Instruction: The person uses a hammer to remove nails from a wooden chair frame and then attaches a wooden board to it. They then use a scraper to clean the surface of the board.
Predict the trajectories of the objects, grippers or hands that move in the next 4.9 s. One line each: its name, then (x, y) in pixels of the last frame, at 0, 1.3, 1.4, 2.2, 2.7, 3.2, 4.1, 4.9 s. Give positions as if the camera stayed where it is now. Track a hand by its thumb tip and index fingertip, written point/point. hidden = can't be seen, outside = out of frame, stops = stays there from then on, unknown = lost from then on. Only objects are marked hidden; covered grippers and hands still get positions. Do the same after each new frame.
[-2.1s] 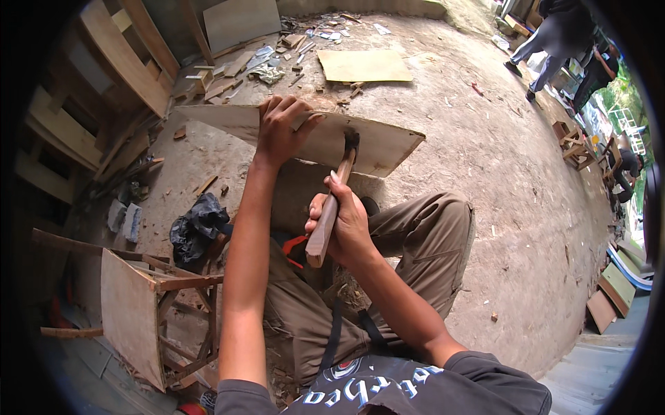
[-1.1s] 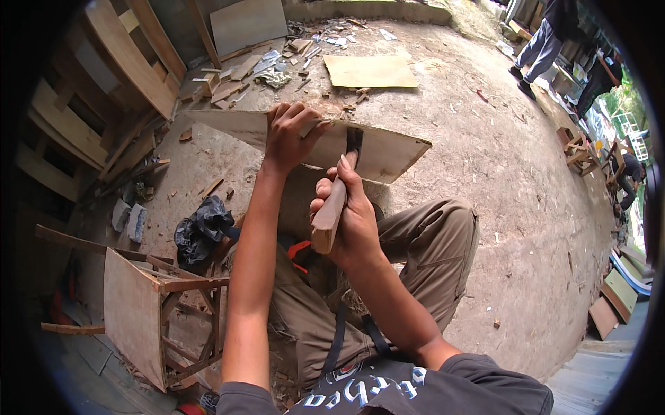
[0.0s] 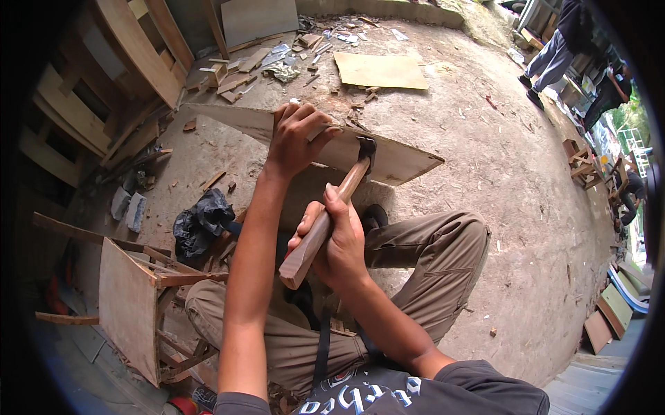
claw hammer with wooden handle: (338, 202) (396, 211) (394, 218) (369, 224) (358, 230) (294, 229) (292, 221) (308, 212)
plywood board with one white face: (332, 145) (304, 154) (307, 161) (272, 150) (266, 146) (271, 131) (271, 140) (282, 139)
left hand: (337, 132)/(326, 126) (231, 124)/(200, 136) (228, 126)/(238, 135) (256, 185)/(256, 185) (270, 194)/(265, 186) (260, 203)/(255, 186) (260, 205)/(254, 185) (276, 205)/(265, 180)
right hand: (337, 188)/(321, 192) (379, 216)/(381, 219) (382, 219)/(383, 229) (358, 228)/(361, 244) (350, 237)/(344, 245) (301, 242)/(290, 250) (302, 229)/(280, 244) (318, 203)/(313, 237)

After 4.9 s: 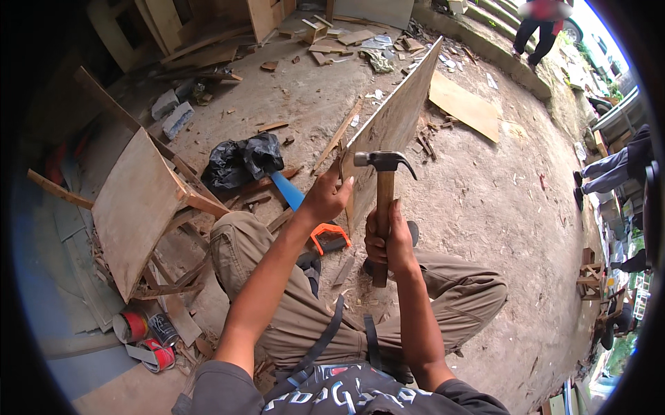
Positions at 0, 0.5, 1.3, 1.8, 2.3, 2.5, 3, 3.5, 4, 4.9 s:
claw hammer with wooden handle: (384, 202) (394, 216) (386, 220) (385, 209) (382, 212) (395, 217) (394, 217) (419, 204) (441, 213) (464, 197)
plywood board with one white face: (390, 124) (397, 130) (402, 134) (397, 129) (400, 131) (397, 131) (401, 131) (416, 138) (449, 152) (417, 146)
left hand: (352, 181)/(354, 152) (363, 185)/(365, 159) (363, 188)/(367, 157) (359, 185)/(362, 155) (363, 188)/(368, 156) (360, 187)/(364, 157) (362, 187)/(365, 157) (378, 181)/(387, 151) (413, 206)/(427, 198) (429, 140)/(436, 124)
right hand: (400, 200)/(376, 227) (410, 218)/(374, 233) (395, 230)/(362, 236) (405, 210)/(374, 230) (400, 221)/(366, 234) (410, 224)/(372, 233) (409, 228)/(371, 235) (391, 203)/(403, 196) (407, 217)/(426, 210) (436, 200)/(439, 199)

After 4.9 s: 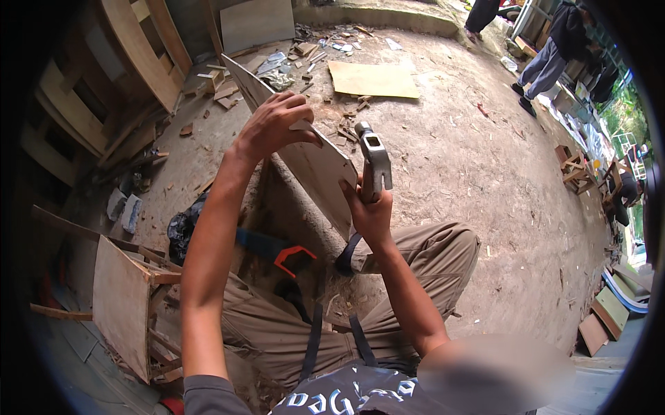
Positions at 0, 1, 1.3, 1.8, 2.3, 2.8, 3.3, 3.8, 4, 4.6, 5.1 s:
claw hammer with wooden handle: (372, 171) (424, 193) (403, 181) (420, 147) (431, 137) (379, 203) (374, 209) (338, 174) (321, 151) (318, 148) (326, 157)
plywood board with one white face: (301, 150) (298, 141) (297, 143) (288, 144) (286, 144) (290, 142) (288, 155) (284, 150) (281, 153) (284, 153) (285, 148)
left hand: (309, 140)/(307, 122) (368, 110)/(356, 102) (371, 113)/(364, 101) (372, 119)/(366, 107) (371, 116)/(366, 104) (366, 100)/(369, 82) (298, 106)/(283, 81) (298, 110)/(298, 96) (298, 111)/(299, 102) (298, 108)/(297, 103) (300, 104)/(297, 100)
right hand: (345, 188)/(349, 185) (418, 182)/(411, 191) (408, 165)/(403, 171) (429, 135)/(395, 142) (436, 126)/(408, 131) (369, 209)/(369, 210) (364, 214)/(364, 223) (335, 187)/(341, 189) (329, 166)/(338, 165) (317, 163)/(328, 164) (326, 170)/(337, 171)

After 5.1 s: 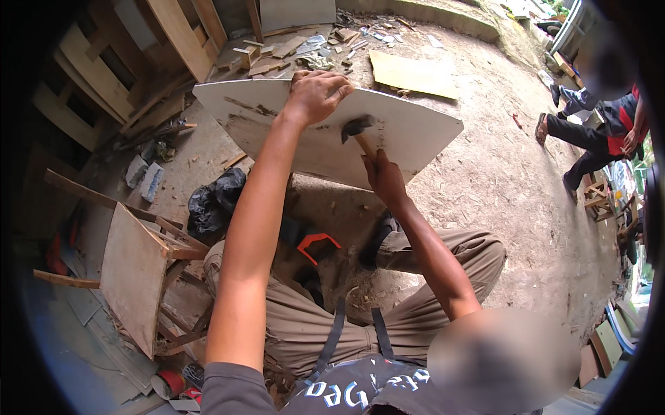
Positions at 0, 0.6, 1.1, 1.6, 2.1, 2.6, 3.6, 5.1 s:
claw hammer with wooden handle: (366, 147) (377, 179) (456, 179) (451, 170) (455, 185) (441, 180) (462, 119) (429, 196)
plywood board with one white face: (327, 133) (325, 133) (313, 148) (323, 126) (336, 141) (320, 141) (349, 140) (324, 157)
left hand: (349, 90)/(344, 86) (346, 92)/(341, 87) (338, 143)/(319, 150) (313, 120)/(312, 114) (311, 190)/(318, 188) (271, 172)/(273, 170) (302, 214)/(305, 226) (279, 212)/(276, 221)
right hand: (365, 161)/(375, 163) (380, 186)/(389, 191) (450, 166)/(448, 173) (439, 161)/(437, 170) (433, 175)/(433, 181) (432, 168)/(430, 175) (446, 103)/(450, 116) (424, 177)/(425, 187)

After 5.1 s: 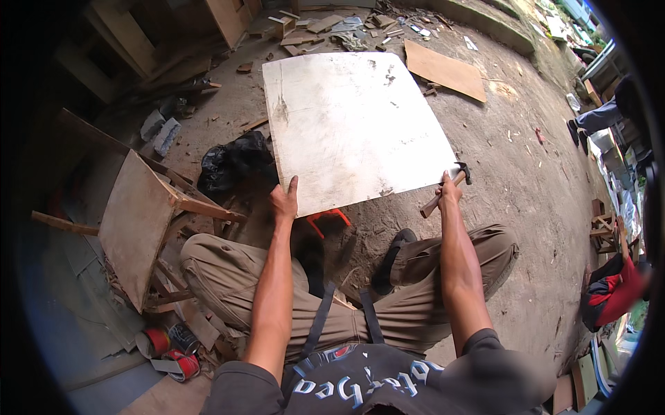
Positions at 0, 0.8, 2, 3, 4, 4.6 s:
claw hammer with wooden handle: (447, 189) (347, 131) (433, 200) (412, 204) (419, 224) (419, 224)
plywood board with one white face: (351, 130) (189, 85) (339, 157) (336, 163) (344, 162) (344, 163)
left hand: (297, 177)/(292, 185) (137, 222)/(152, 223) (272, 194)/(271, 199) (278, 201)/(278, 213) (270, 195)/(272, 204) (271, 196)/(274, 201)
right hand: (445, 169)/(445, 179) (350, 96)/(351, 107) (424, 188)/(427, 193) (406, 202)/(412, 208) (400, 193)/(411, 184) (388, 179)/(403, 170)

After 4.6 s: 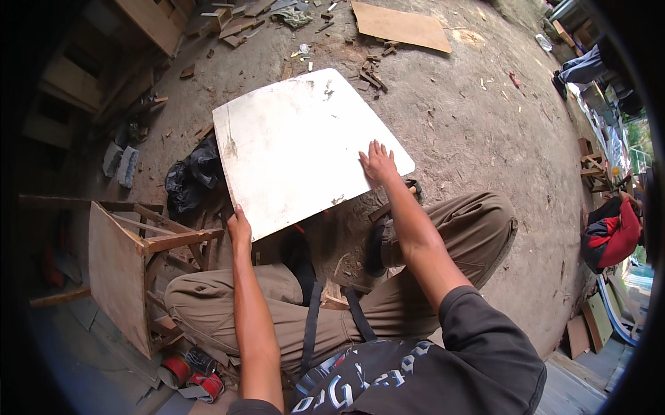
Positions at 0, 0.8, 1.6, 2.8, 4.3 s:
plywood board with one white face: (306, 150) (293, 140) (290, 136) (296, 124) (395, 124)
left hand: (239, 205)/(244, 208) (239, 204)/(240, 218) (218, 202)/(235, 204) (207, 160)/(249, 151) (299, 166)/(288, 167)
right hand: (357, 157)/(371, 143) (332, 143)/(352, 138) (241, 179)/(242, 150) (287, 212)/(277, 174) (482, 135)/(480, 136)

